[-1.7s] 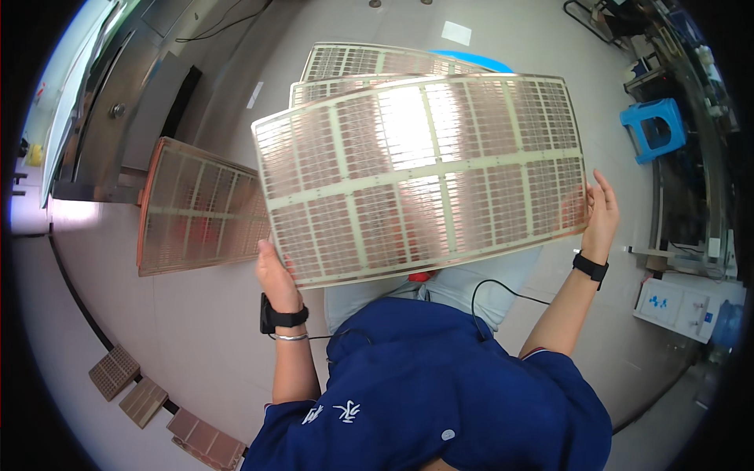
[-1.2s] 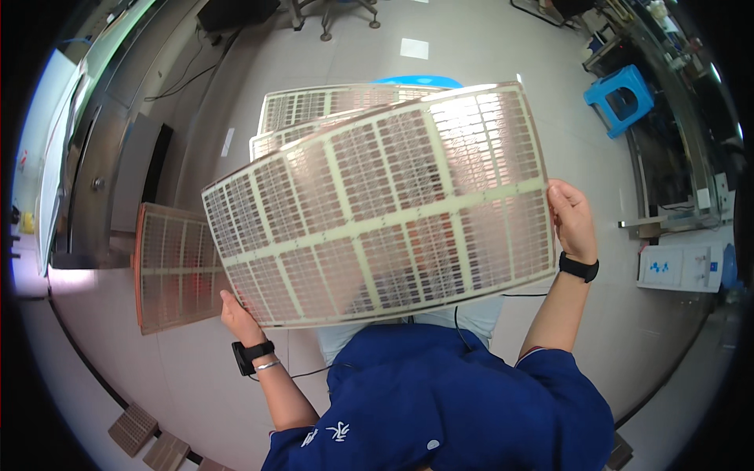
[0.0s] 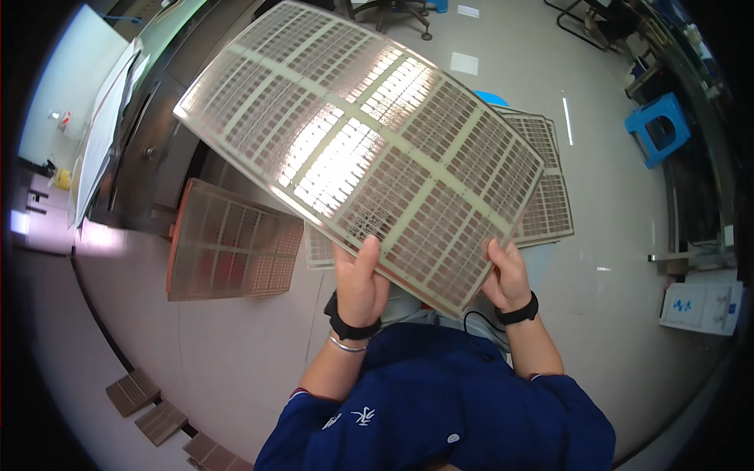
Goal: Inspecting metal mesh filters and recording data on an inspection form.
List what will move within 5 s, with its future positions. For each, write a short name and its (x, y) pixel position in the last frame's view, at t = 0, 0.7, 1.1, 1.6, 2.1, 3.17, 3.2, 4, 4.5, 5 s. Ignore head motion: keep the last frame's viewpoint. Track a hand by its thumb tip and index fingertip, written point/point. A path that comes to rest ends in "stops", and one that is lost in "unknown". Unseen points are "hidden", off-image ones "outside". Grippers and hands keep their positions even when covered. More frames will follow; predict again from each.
copper mesh panel with pale green grid: (383, 133) (381, 151) (389, 178) (410, 184) (453, 200) (429, 195) (426, 196) (428, 204) (440, 200) (438, 215)
left hand: (366, 241)/(354, 205) (326, 240)/(320, 206) (320, 241)/(320, 209) (334, 242)/(338, 210) (298, 228)/(343, 203) (296, 244)/(308, 231) (293, 246)/(306, 233) (270, 254)/(284, 248) stops
right hand: (498, 243)/(477, 225) (460, 248)/(462, 229) (529, 206)/(515, 190) (541, 195)/(517, 180) (531, 186)/(512, 175) (613, 217)/(605, 195) (611, 216)/(603, 194) (594, 200)/(577, 187) (590, 200)/(574, 189) (584, 212)/(572, 197)

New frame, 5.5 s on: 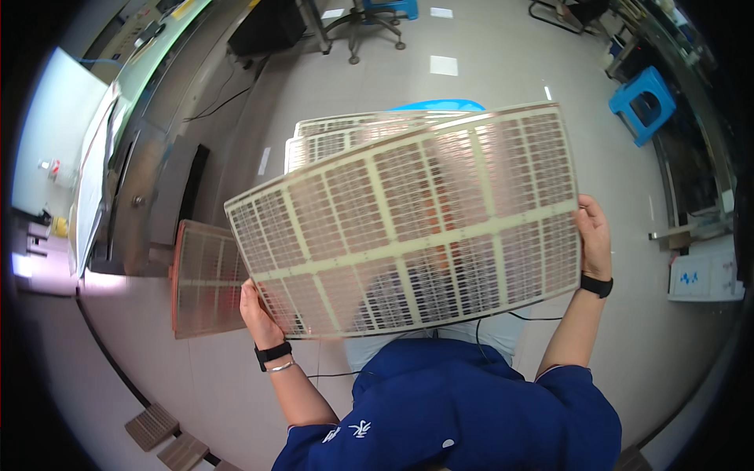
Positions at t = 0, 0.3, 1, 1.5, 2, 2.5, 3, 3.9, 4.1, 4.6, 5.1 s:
copper mesh panel with pale green grid: (412, 245) (377, 256) (366, 269) (369, 247) (376, 200) (367, 209) (378, 226) (415, 232) (415, 232) (409, 233) (398, 232)
left hand: (244, 285)/(259, 279) (229, 306)/(233, 295) (250, 282)/(246, 251) (264, 293)/(277, 263) (314, 306)/(320, 263) (314, 306)/(321, 275) (297, 313)/(296, 282) (291, 308)/(283, 280) (290, 309)/(283, 282) (287, 310)/(284, 287) (279, 315)/(281, 296)
right hand: (581, 209)/(570, 198) (615, 202)/(612, 186) (610, 208)/(586, 186) (587, 211)/(563, 204) (589, 215)/(574, 206) (586, 219)/(577, 210) (584, 216)/(570, 204) (573, 215)/(553, 197) (564, 212)/(544, 195) (551, 206)/(530, 194) (549, 186)/(534, 159)

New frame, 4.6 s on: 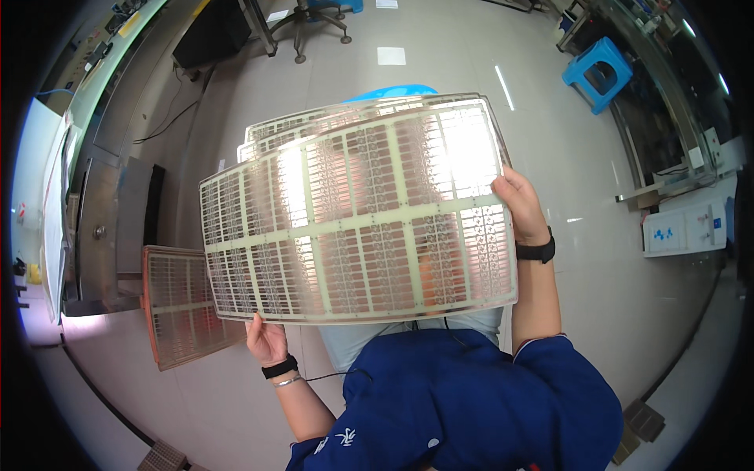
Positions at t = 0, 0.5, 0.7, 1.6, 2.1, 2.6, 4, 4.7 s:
copper mesh panel with pale green grid: (351, 223) (339, 223) (309, 242) (246, 311) (210, 289) (177, 297) stops
copper mesh panel with pale green grid: (277, 139) (277, 139) (277, 139) (277, 139) (277, 139) (346, 167) (359, 197) (352, 212)
left hand: (255, 317)/(248, 295) (248, 323)/(247, 303) (250, 322)/(253, 301) (271, 339)/(275, 332) (236, 343)/(240, 323) (246, 273)/(257, 263) (235, 270)/(248, 269) (219, 299)/(232, 299)
right hand: (497, 178)/(475, 169) (492, 158)/(475, 134) (497, 171)/(474, 159) (272, 303)/(262, 304) (277, 280)/(248, 270) (445, 166)/(437, 144) (534, 163)/(524, 160) (512, 172)/(498, 171)

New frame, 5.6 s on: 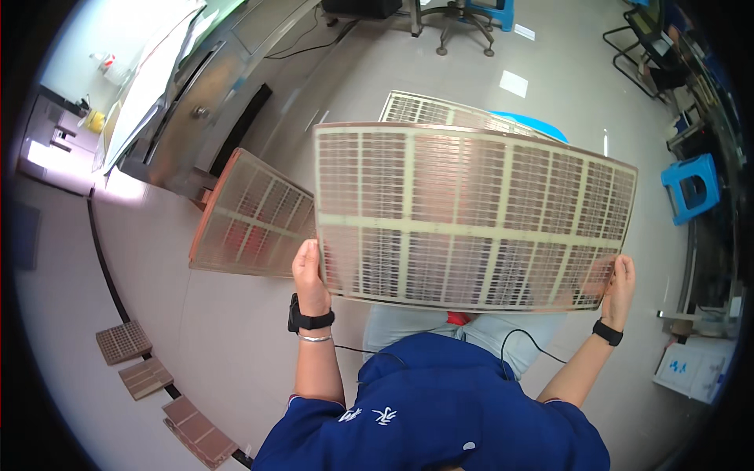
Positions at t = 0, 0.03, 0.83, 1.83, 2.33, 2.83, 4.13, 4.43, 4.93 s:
copper mesh panel with pale green grid: (474, 231) (475, 230) (484, 240) (488, 265) (460, 254) (487, 166) (454, 206) (456, 211) (469, 213)
left hand: (310, 242)/(324, 247) (310, 243)/(325, 247) (325, 240)/(344, 244) (349, 242)/(343, 224) (321, 213)/(309, 187) (422, 258)/(443, 231) (392, 259)/(399, 243) (390, 259)/(396, 241) (386, 264)/(390, 239)
right hand: (620, 257)/(614, 259) (620, 257)/(614, 260) (629, 262)/(620, 260) (657, 252)/(645, 228) (622, 258)/(603, 248) (588, 254)/(583, 238) (546, 275)/(529, 277) (547, 277)/(531, 280) (552, 265)/(535, 262)

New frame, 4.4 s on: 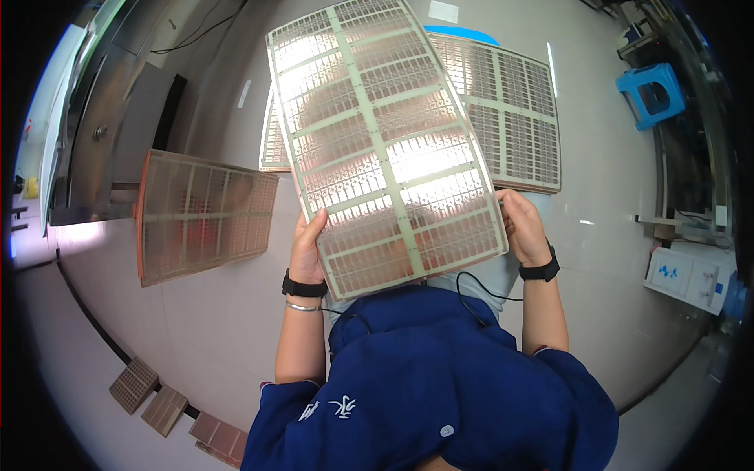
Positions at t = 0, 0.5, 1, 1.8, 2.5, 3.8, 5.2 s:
copper mesh panel with pale green grid: (377, 139) (387, 138) (469, 136) (451, 135) (418, 138) (416, 152) (392, 186)
left hand: (322, 211)/(326, 189) (312, 219)/(314, 190) (265, 189)/(327, 158) (283, 206)/(289, 181) (264, 208)/(272, 201) (226, 220)/(242, 216) (199, 212)/(200, 183)
right hand: (507, 195)/(489, 202) (510, 181)/(489, 180) (555, 141)/(536, 127) (632, 188)/(627, 166) (613, 183)/(599, 161) (603, 173)/(582, 150) (615, 157)/(591, 136)

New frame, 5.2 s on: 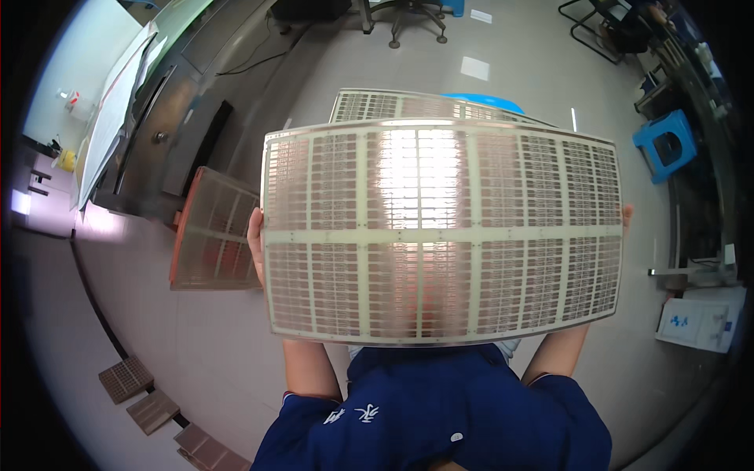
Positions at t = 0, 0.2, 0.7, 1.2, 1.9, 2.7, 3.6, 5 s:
copper mesh panel with pale green grid: (442, 234) (450, 236) (491, 237) (502, 234) (478, 233) (343, 249) (307, 257) (239, 244)
left hand: (257, 234)/(261, 208) (259, 228)/(273, 200) (268, 240)/(283, 213) (279, 241)/(295, 218) (274, 259)/(291, 234) (301, 291)/(312, 276) (296, 304)/(298, 299) (324, 210)/(321, 201)
right hand: (626, 210)/(605, 194) (618, 215)/(606, 189) (619, 219)/(608, 191) (614, 209)/(595, 186) (605, 214)/(593, 191) (504, 188)/(485, 178) (325, 304)/(303, 278) (571, 235)/(582, 218)

